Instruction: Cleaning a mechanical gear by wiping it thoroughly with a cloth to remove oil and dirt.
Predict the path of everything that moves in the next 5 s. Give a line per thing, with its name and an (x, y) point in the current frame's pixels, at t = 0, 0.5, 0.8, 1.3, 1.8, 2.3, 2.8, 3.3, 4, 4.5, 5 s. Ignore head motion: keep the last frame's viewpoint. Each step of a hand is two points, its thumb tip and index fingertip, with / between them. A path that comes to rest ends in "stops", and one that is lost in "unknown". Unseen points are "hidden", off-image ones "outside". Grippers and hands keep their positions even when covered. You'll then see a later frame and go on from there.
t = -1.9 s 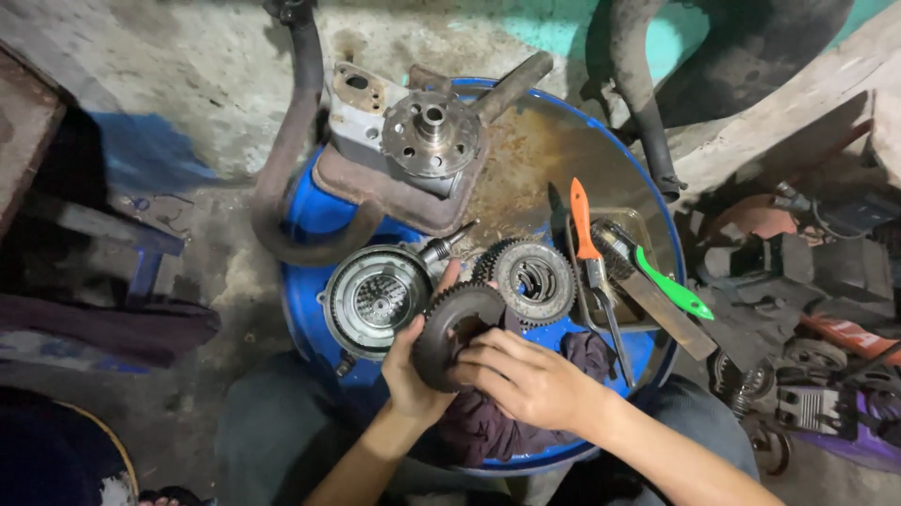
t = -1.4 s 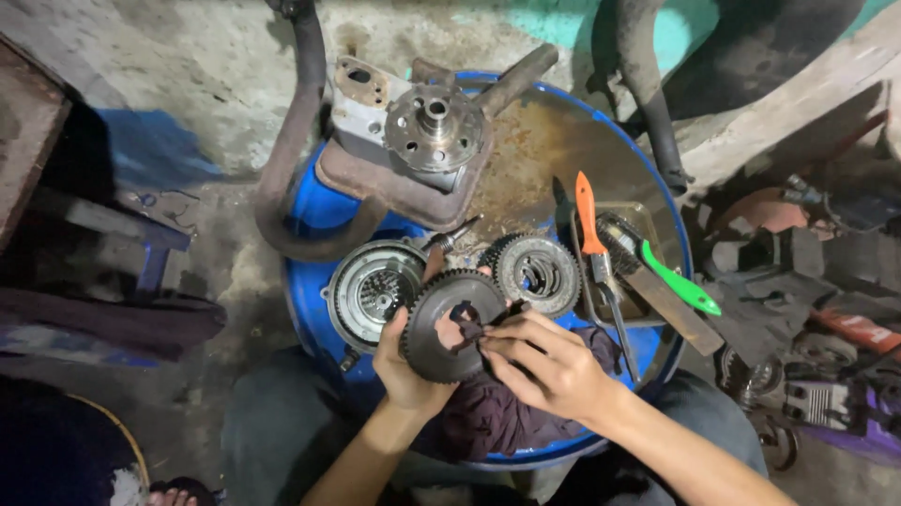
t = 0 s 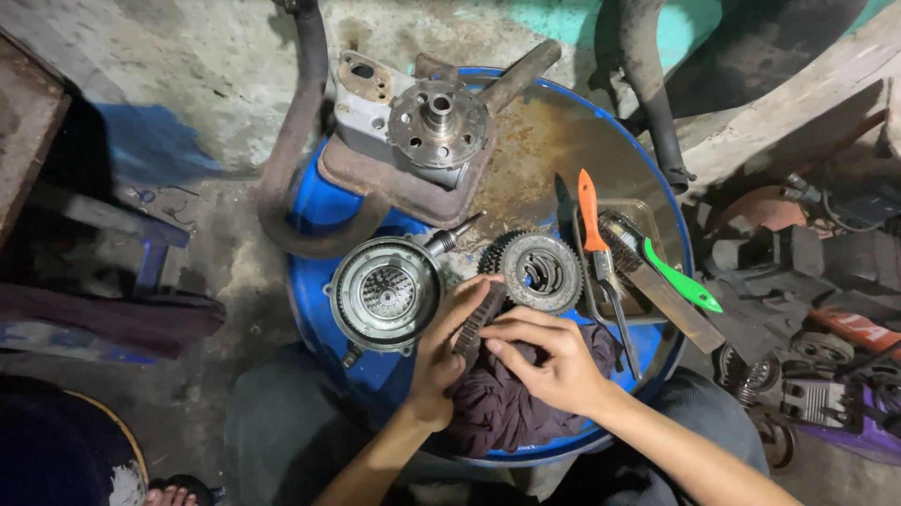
dark toothed metal gear: (477, 323) (477, 327) (482, 331) (486, 335) (488, 335) (500, 339) (507, 343) (511, 348) (509, 349) (510, 345) (483, 334)
left hand: (457, 356)/(489, 284) (462, 360)/(489, 290) (466, 365)/(497, 295) (475, 372)/(505, 300) (484, 368)/(516, 300) (502, 371)/(529, 312) (510, 375)/(536, 311) (521, 382)/(546, 322) (518, 378)/(544, 324) (530, 387)/(513, 281) (514, 379)/(465, 272)
right hand: (489, 344)/(479, 332) (484, 362)/(479, 346) (486, 361)/(487, 352) (492, 348)/(500, 349) (498, 343)/(513, 354) (498, 353)/(497, 353) (494, 370)/(504, 374) (520, 362)/(486, 327) (509, 360)/(495, 356) (517, 354)/(507, 352) (551, 297)/(547, 304)

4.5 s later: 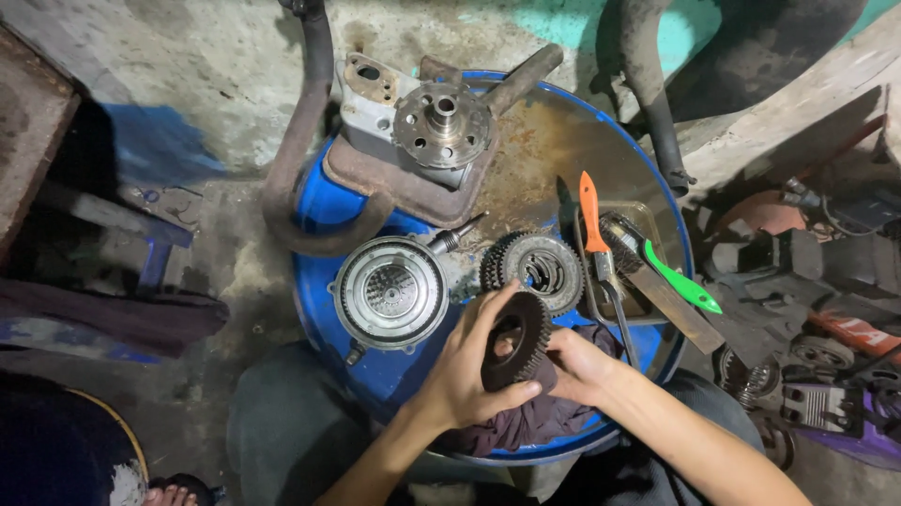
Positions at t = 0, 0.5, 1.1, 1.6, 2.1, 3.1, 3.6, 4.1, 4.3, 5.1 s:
dark toothed metal gear: (514, 343) (486, 332) (499, 337) (482, 335) (468, 333) (477, 340) (475, 335) (485, 342) (485, 344) (498, 351)
left hand: (533, 385)/(517, 281) (517, 377)/(470, 270) (527, 393)/(465, 284) (435, 304)/(492, 276) (451, 337)/(481, 275) (482, 349)/(493, 287) (482, 359)/(489, 289) (494, 374)/(498, 296) (493, 376)/(499, 298) (512, 386)/(510, 305)
right hand: (520, 355)/(509, 352) (553, 297)/(550, 304) (538, 312)/(546, 332) (536, 300)/(515, 290) (500, 334)/(509, 327) (496, 339)/(522, 348) (495, 341)/(532, 349) (489, 367)/(521, 361) (486, 373)/(508, 365) (525, 320)/(559, 319)

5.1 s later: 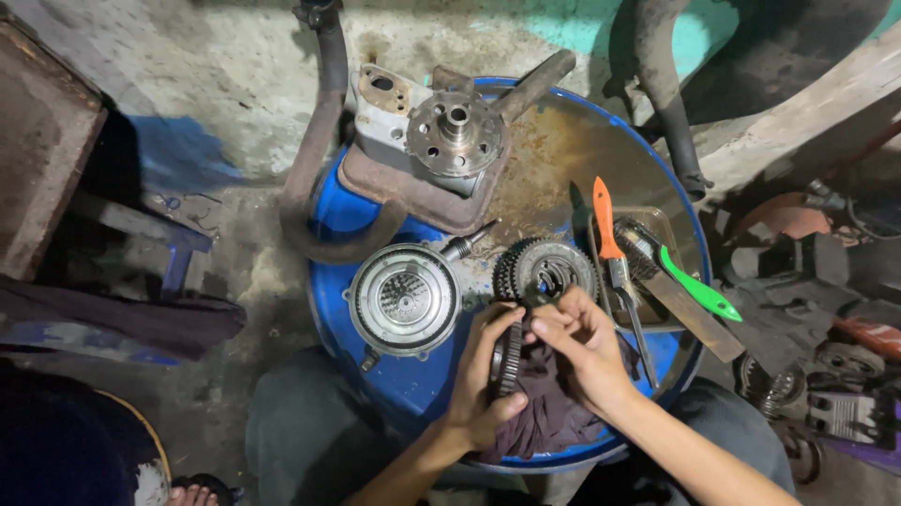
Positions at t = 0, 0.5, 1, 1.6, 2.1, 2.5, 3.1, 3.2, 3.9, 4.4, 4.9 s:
dark toothed metal gear: (508, 358) (492, 352) (488, 349) (487, 350) (487, 348) (488, 347) (486, 345) (487, 348) (487, 356) (488, 364) (497, 367)
left hand: (522, 394)/(521, 313) (500, 382)/(503, 306) (499, 377)/(499, 304) (498, 378)/(500, 305) (500, 372)/(501, 302) (502, 373)/(501, 302) (493, 372)/(499, 303) (493, 375)/(499, 305) (484, 374)/(502, 306) (456, 360)/(502, 302) (465, 353)/(515, 310)
right hand: (536, 326)/(571, 326) (494, 377)/(504, 374) (506, 364)/(536, 361) (495, 378)/(505, 369) (499, 366)/(539, 364) (495, 370)/(517, 360) (493, 376)/(505, 370) (496, 375)/(507, 371) (504, 365)/(529, 379) (512, 358)/(545, 381) (493, 403)/(539, 415)

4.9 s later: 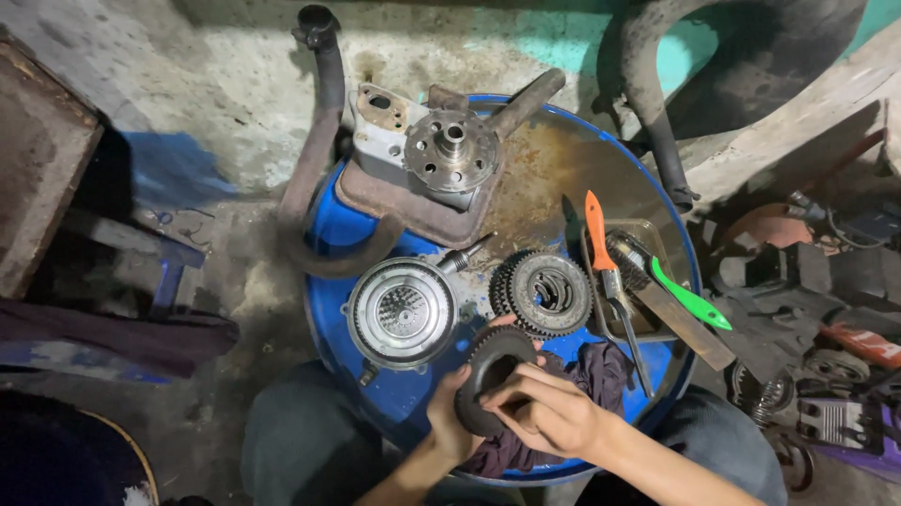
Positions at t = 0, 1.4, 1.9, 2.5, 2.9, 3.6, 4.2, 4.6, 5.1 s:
dark toothed metal gear: (496, 379) (473, 363) (489, 375) stops
left hand: (464, 366)/(512, 323) (439, 354)/(482, 312) (467, 369)/(501, 315) (467, 371)/(498, 316) (477, 374)/(506, 322) (461, 363)/(496, 315) (473, 367)/(506, 346) (475, 368)/(510, 316) (478, 375)/(512, 319)
right hand: (492, 416)/(538, 426) (507, 370)/(502, 355) (507, 366)/(507, 358) (506, 368)/(530, 378) (499, 375)/(545, 399) (493, 414)/(534, 404) (515, 378)/(544, 378) (529, 343)/(564, 356) (513, 360)/(546, 376)

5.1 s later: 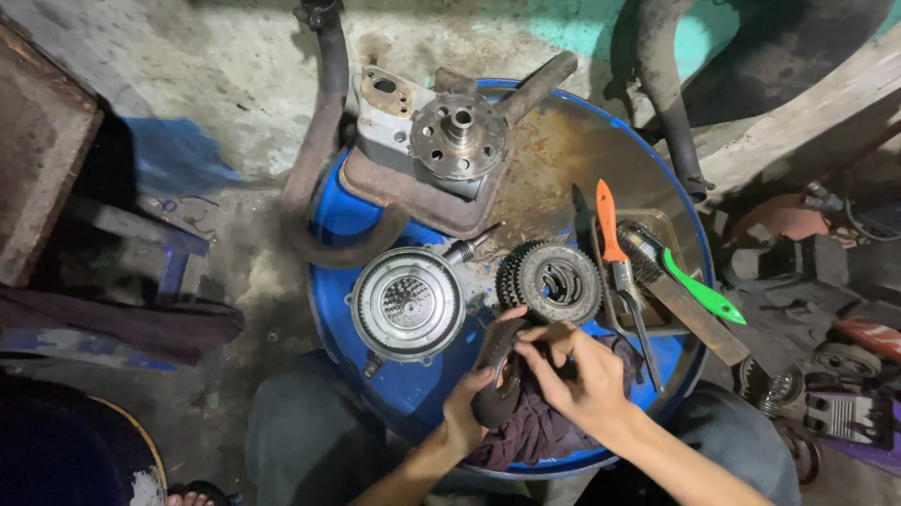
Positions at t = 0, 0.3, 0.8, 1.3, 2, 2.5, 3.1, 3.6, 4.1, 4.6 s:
left hand: (488, 369)/(523, 311) (482, 362)/(506, 365) (476, 356)/(514, 305) (490, 362)/(518, 307) (469, 348)/(506, 302) (489, 364)/(512, 306) (476, 352)/(509, 305) (490, 365)/(516, 347) (484, 358)/(514, 308) (489, 359)/(514, 307)
right hand: (523, 353)/(558, 370) (490, 409)/(536, 420) (521, 395)/(545, 384) (524, 330)/(566, 350) (523, 399)/(561, 398) (513, 349)/(568, 374) (528, 401)/(554, 403) (523, 343)/(561, 361) (510, 416)/(548, 410) (533, 353)/(566, 361)

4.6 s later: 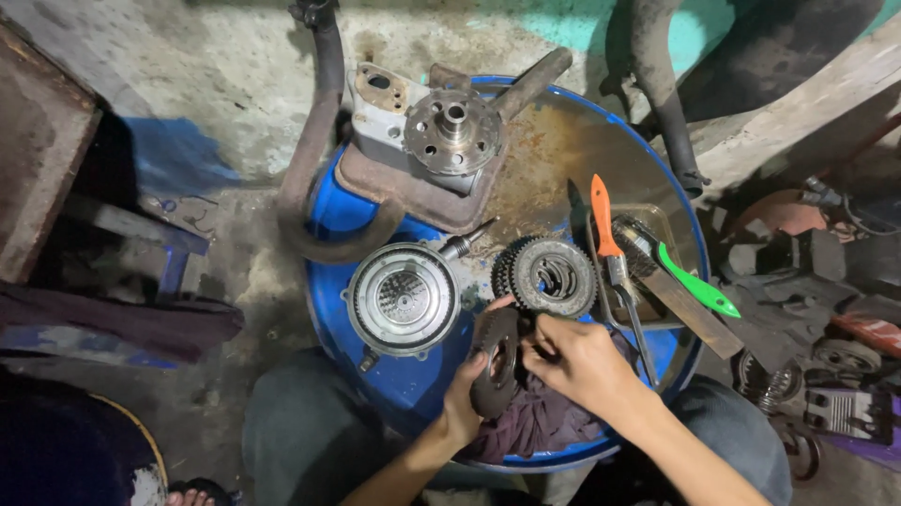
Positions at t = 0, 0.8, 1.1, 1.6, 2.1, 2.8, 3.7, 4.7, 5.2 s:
right hand: (528, 347)/(561, 355) (518, 404)/(541, 397) (534, 362)/(553, 360) (488, 407)/(524, 400) (528, 389)/(539, 383) (502, 362)/(538, 376) (533, 374)/(555, 369) (532, 382)/(535, 378) (505, 349)/(531, 349)

